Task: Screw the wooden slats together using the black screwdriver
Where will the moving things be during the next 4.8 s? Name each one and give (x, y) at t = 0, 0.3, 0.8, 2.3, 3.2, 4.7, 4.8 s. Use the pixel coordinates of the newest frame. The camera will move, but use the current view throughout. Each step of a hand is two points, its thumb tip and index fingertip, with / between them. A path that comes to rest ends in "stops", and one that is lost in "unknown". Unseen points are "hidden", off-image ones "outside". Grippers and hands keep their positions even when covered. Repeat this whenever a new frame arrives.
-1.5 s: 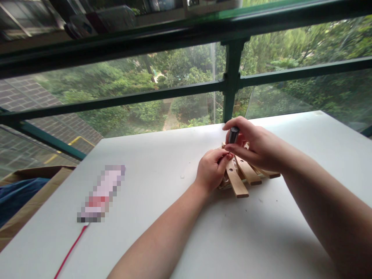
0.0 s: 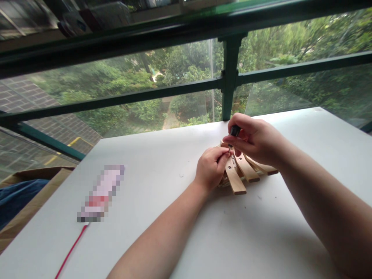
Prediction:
right hand: (226, 142)/(233, 137) (226, 141)/(233, 136) (225, 141)/(233, 136) (227, 143)/(229, 136) (224, 150)/(229, 141) (225, 141)/(230, 138) (225, 141)/(229, 137)

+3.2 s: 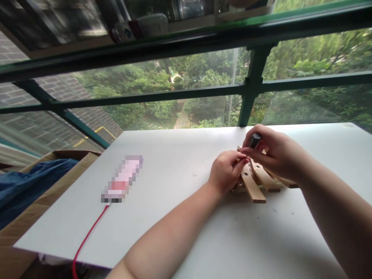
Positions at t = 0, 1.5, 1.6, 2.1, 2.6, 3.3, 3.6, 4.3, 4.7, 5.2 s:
left hand: (248, 160)/(247, 160) (242, 159)/(249, 159) (242, 159)/(248, 160) (246, 159)/(247, 160) (246, 159)/(248, 160) (249, 163)/(248, 159) (246, 159)/(246, 160) (238, 158)/(247, 157) (238, 160)/(247, 159) (247, 160)/(246, 158)
right hand: (243, 154)/(249, 146) (246, 146)/(251, 143) (245, 146)/(251, 142) (248, 150)/(245, 133) (253, 150)/(249, 144) (246, 147)/(257, 144) (245, 150)/(251, 144) (248, 148)/(253, 142) stops

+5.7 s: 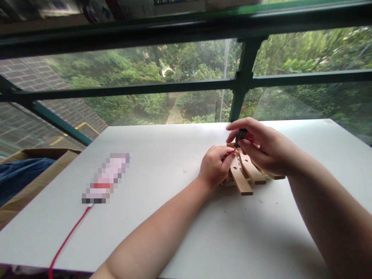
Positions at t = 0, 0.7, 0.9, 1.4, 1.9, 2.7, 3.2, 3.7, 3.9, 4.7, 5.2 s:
right hand: (242, 147)/(230, 131) (233, 142)/(239, 136) (234, 142)/(239, 135) (247, 144)/(232, 130) (239, 142)/(239, 136) (241, 149)/(228, 135) (236, 144)/(236, 140) (235, 143)/(243, 138) (234, 144)/(243, 139) (241, 143)/(234, 136) (235, 144)/(238, 138)

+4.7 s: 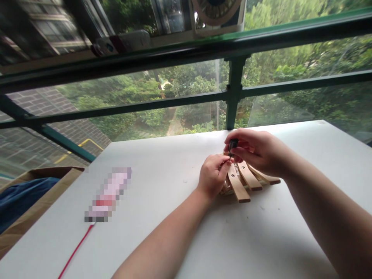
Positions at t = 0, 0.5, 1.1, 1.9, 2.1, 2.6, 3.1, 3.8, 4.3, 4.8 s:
right hand: (234, 152)/(227, 146) (229, 153)/(231, 148) (227, 152)/(233, 148) (234, 157)/(228, 148) (229, 157)/(230, 148) (230, 153)/(242, 147) (230, 153)/(240, 146) (236, 159)/(221, 143) (231, 155)/(237, 148) (230, 156)/(231, 146)

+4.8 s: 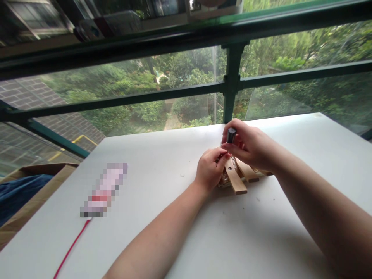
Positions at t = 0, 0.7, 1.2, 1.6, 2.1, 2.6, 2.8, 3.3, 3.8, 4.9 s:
right hand: (227, 149)/(227, 139) (228, 146)/(235, 141) (227, 148)/(233, 142) (239, 145)/(223, 134) (232, 148)/(236, 140) (229, 147)/(236, 143) (228, 146)/(237, 141) (227, 146)/(236, 142) (227, 146)/(235, 142) (228, 147)/(238, 139)

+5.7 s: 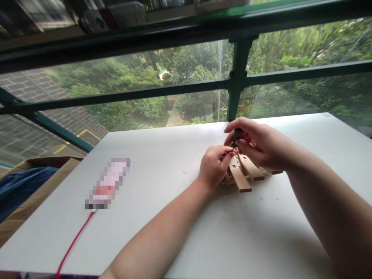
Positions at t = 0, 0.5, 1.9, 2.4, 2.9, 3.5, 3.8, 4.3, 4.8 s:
left hand: (234, 153)/(234, 152) (233, 153)/(235, 153) (234, 153)/(234, 154) (233, 153)/(235, 154) (234, 154)/(234, 154) (234, 153)/(236, 154) (234, 154)/(235, 154) (227, 156)/(234, 152) (230, 158)/(233, 154)
right hand: (241, 147)/(228, 135) (235, 145)/(241, 138) (244, 147)/(226, 137) (234, 146)/(237, 140) (230, 145)/(242, 140) (238, 146)/(231, 141) (233, 146)/(236, 141) (232, 143)/(246, 138) (231, 144)/(229, 133)

